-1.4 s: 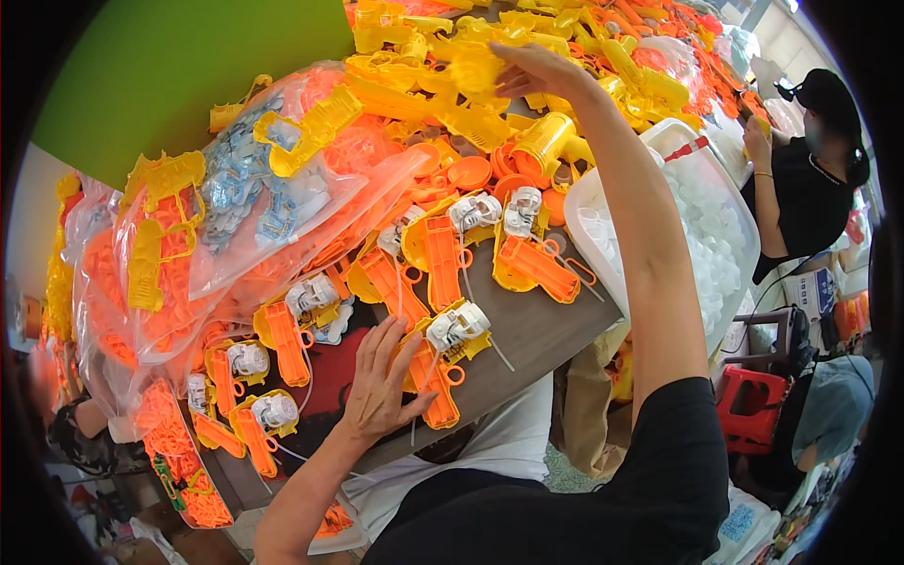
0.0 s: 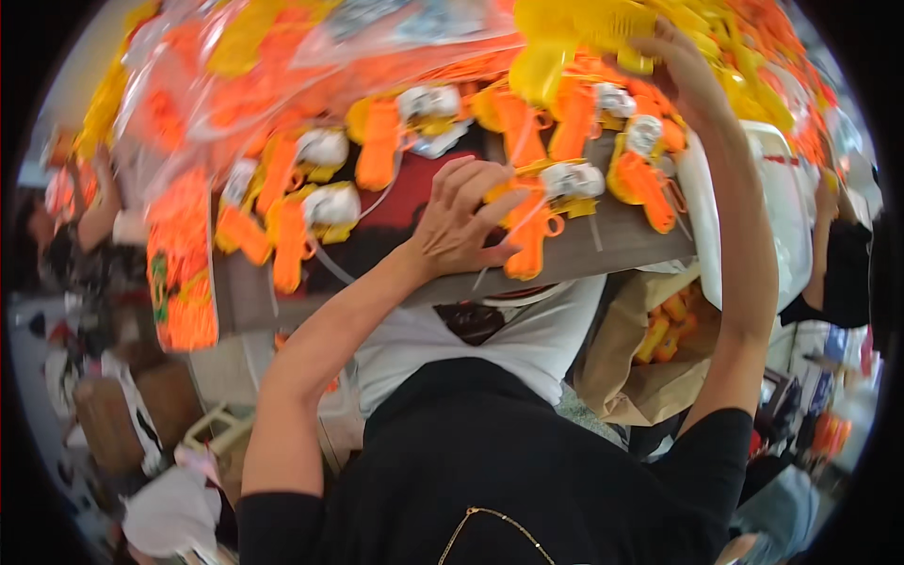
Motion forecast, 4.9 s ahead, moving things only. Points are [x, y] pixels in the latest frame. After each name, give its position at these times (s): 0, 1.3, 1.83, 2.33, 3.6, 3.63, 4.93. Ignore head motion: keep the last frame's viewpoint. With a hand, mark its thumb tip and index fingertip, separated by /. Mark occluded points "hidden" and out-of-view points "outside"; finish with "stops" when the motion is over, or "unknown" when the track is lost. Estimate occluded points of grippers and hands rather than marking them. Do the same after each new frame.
yellow toy gun shell half: [572, 34] [399, 209] [401, 211] [401, 211] [401, 211] [401, 211] [440, 201]
white motor with wired orange grip: hidden hidden hidden [224, 374] [564, 343] [579, 330] [492, 248]
left hand: [518, 244]/[526, 193] [247, 330]/[242, 329] [283, 299]/[277, 303] [228, 388]/[207, 381] [364, 210]/[358, 189] [374, 206]/[367, 184] [421, 203]/[421, 179]
right hand: [629, 37]/[612, 17] [439, 239]/[421, 210] [447, 238]/[429, 210] [425, 249]/[408, 226] [618, 235]/[568, 247] [598, 224]/[559, 234] [461, 214]/[476, 214]

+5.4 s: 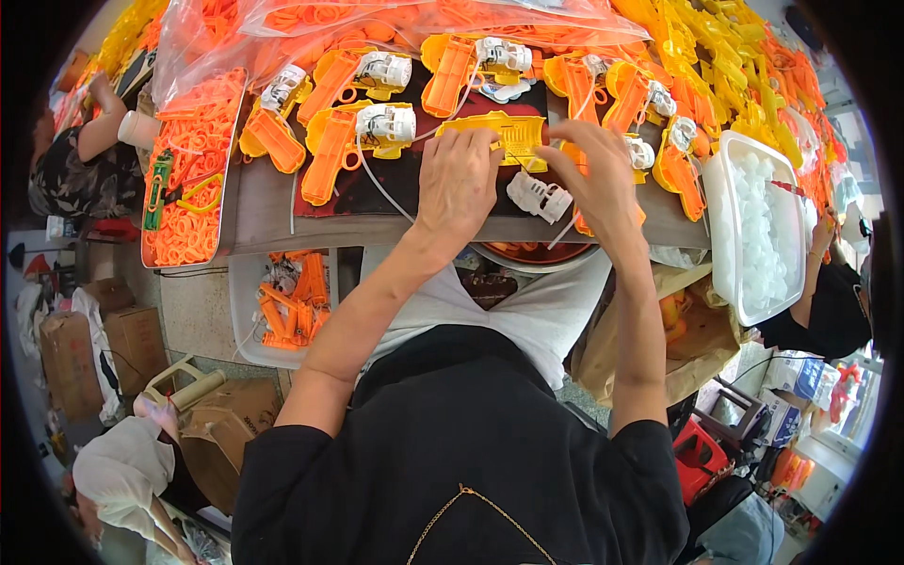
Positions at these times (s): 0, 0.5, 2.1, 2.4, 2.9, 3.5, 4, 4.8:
yellow toy gun shell half: [508, 138] [521, 141] [503, 142] [498, 140] [502, 145] [499, 152] [495, 140] [467, 130]
white motor with wired orange grip: [540, 196] [562, 196] [541, 167] [539, 159] [541, 143] [531, 138] [526, 170] [472, 140]
left hand: [501, 155]/[497, 143] [505, 154]/[495, 152] [470, 180]/[472, 153] [465, 183]/[467, 155] [512, 167]/[509, 150] [510, 106]/[499, 94] [459, 174]/[442, 132] [468, 170]/[468, 152]
right hand: [542, 168]/[562, 156] [625, 221]/[645, 201] [546, 189]/[543, 154] [549, 157]/[551, 131] [570, 106]/[552, 153] [524, 153]/[540, 153] [552, 185]/[546, 154] [500, 140]/[492, 125]

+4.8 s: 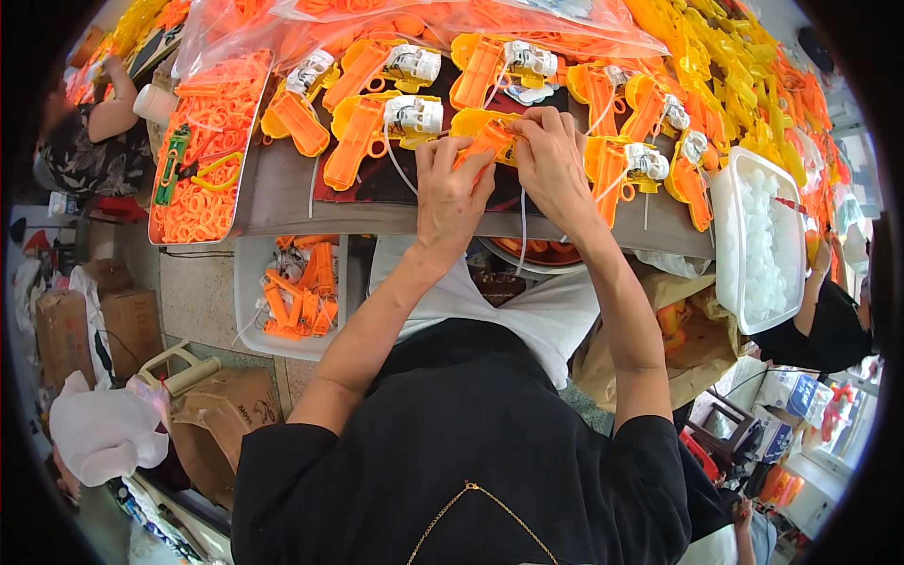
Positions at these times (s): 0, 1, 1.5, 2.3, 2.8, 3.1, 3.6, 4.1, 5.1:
yellow toy gun shell half: [492, 131] [518, 147] [514, 146] [533, 172] [514, 170] [506, 166] [534, 154] stops
white motor with wired orange grip: [494, 141] [504, 147] [538, 144] [549, 158] [509, 134] [520, 138] [523, 124] [525, 128] [528, 118]
left hand: [489, 170]/[490, 152] [482, 172]/[485, 150] [477, 170]/[480, 148] [532, 148]/[570, 115] [510, 152]/[522, 116] [513, 151]/[532, 118] [521, 140]/[523, 100] [519, 142]/[528, 106] [506, 135]/[531, 110]
right hand: [522, 143]/[514, 128] [543, 159]/[540, 133] [559, 161]/[570, 144] [544, 138]/[547, 135] [518, 180]/[519, 170] [515, 171]/[520, 164] [520, 162]/[525, 155] [508, 196]/[519, 156] [534, 176]/[570, 112]

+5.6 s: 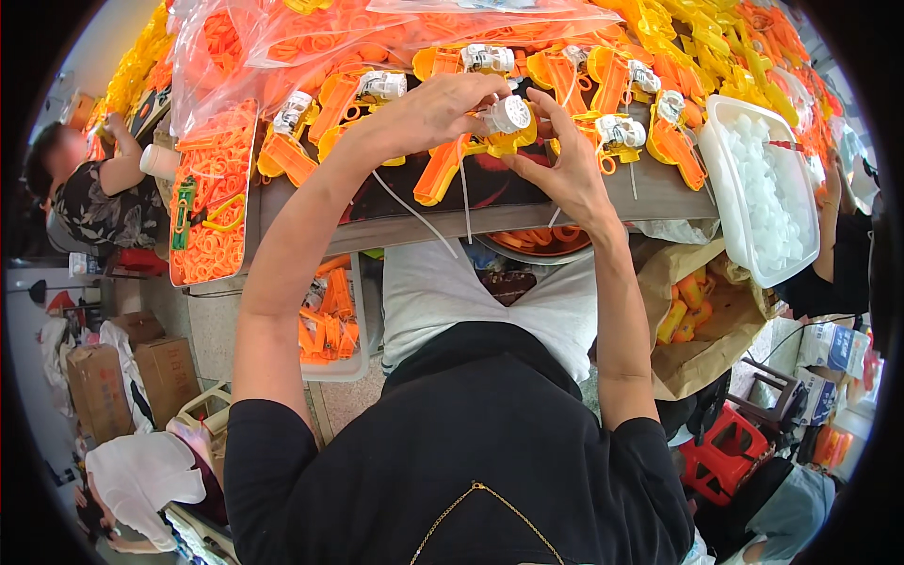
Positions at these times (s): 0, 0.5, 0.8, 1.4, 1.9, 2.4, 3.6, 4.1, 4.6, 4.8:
yellow toy gun shell half: [501, 141] [493, 141] [492, 138] [488, 160] [465, 144] [468, 143] stops
white motor with wired orange grip: [504, 116] [508, 117] [508, 116] [492, 146] [491, 147] hidden [500, 143] stops
small orange trigger ring: hidden hidden hidden hidden hidden hidden hidden [486, 197] [499, 178] [486, 176]
left hand: [487, 128]/[511, 97] [490, 128]/[508, 92] [488, 127]/[508, 94] [472, 138]/[470, 136] [487, 195]/[495, 173] [502, 169]/[506, 153] [199, 232]/[195, 223] [487, 205]/[481, 189] [472, 178]/[466, 159] [465, 161]/[459, 148]
right hand: [508, 158]/[530, 91] [504, 154]/[533, 91] [494, 150]/[528, 88] [510, 187]/[506, 137] [512, 176]/[512, 140] [522, 162]/[519, 140] [528, 158]/[531, 139] [496, 228]/[494, 206] [497, 191]/[503, 170] [484, 189]/[491, 168]

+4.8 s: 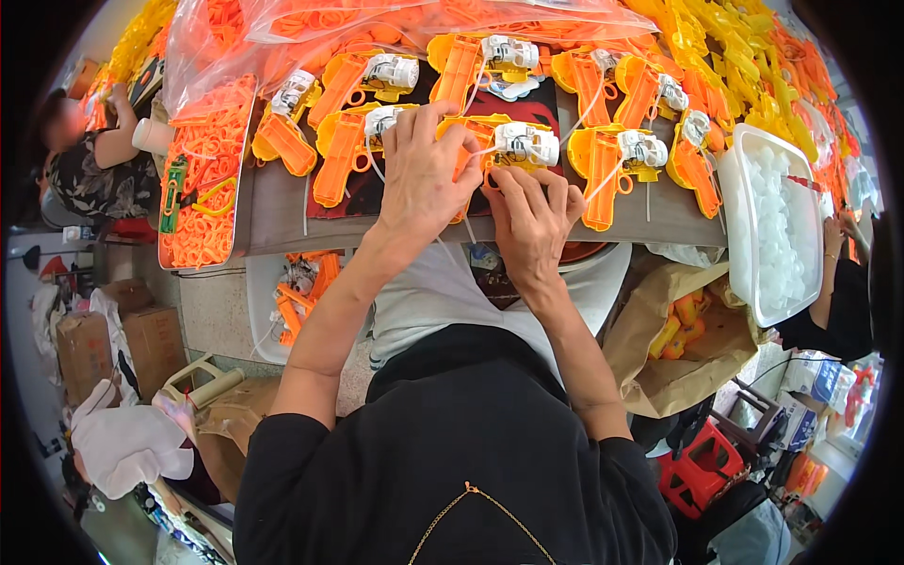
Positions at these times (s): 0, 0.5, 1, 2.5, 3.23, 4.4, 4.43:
small orange trigger ring: [493, 179] [491, 166] hidden hidden [474, 180] stops
green utility knife: [172, 194] [172, 194] [172, 194] [171, 187] [129, 221] [187, 195] [187, 195]
scissors with red and yellow handles: [209, 198] [209, 198] [209, 198] [209, 198] hidden [698, 265] [696, 264]
left hand: [472, 161]/[466, 148] [497, 151]/[481, 132] [498, 144]/[477, 131] [176, 204]/[161, 197] [145, 237]/[137, 232] [596, 215]/[630, 172] [598, 215]/[632, 172]
right hand: [489, 193]/[499, 173] [499, 193]/[497, 169] [500, 198]/[488, 167] [342, 141]/[318, 118] [223, 219]/[221, 209] [694, 259]/[700, 265] [693, 258]/[699, 264]

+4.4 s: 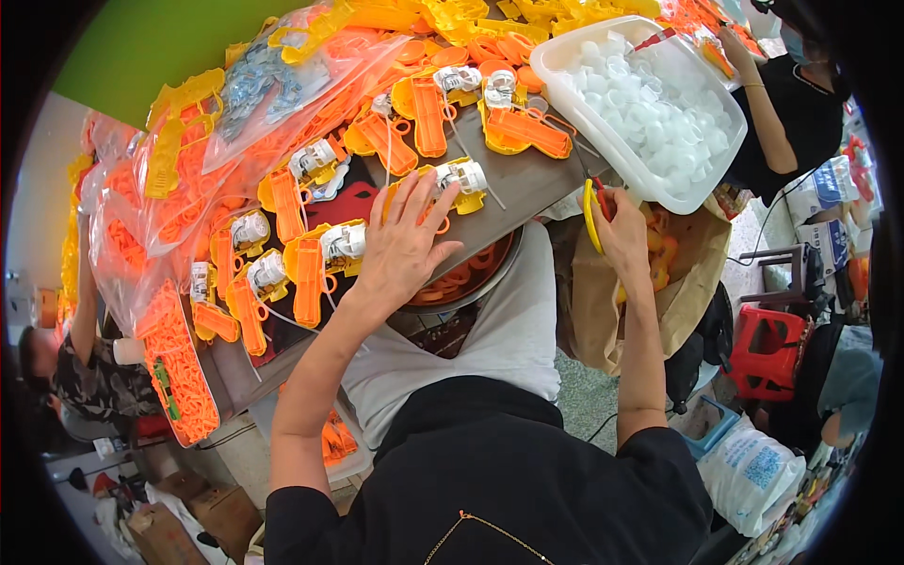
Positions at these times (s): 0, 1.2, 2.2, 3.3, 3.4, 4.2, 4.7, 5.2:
scissors with red and yellow handles: [595, 203] [595, 244] [562, 248] [546, 288] [544, 293] [463, 362] [466, 356] [429, 371]
partly assembled yellow and orange toy gun: [516, 121] [526, 144] [514, 137] stops
left hand: [455, 236]/[454, 181] [581, 75]/[581, 52] [507, 214]/[502, 205] [486, 247]/[476, 245] [474, 252]/[462, 251] [442, 305]/[427, 283] [442, 304]/[435, 295] [337, 330]/[331, 329]
right hand: [586, 201]/[601, 200] [593, 250]/[591, 250] [563, 244]/[541, 264] [544, 275]/[527, 310] [547, 278]/[528, 311] [459, 352]/[442, 370] [456, 348]/[450, 369] [423, 361]/[420, 379]

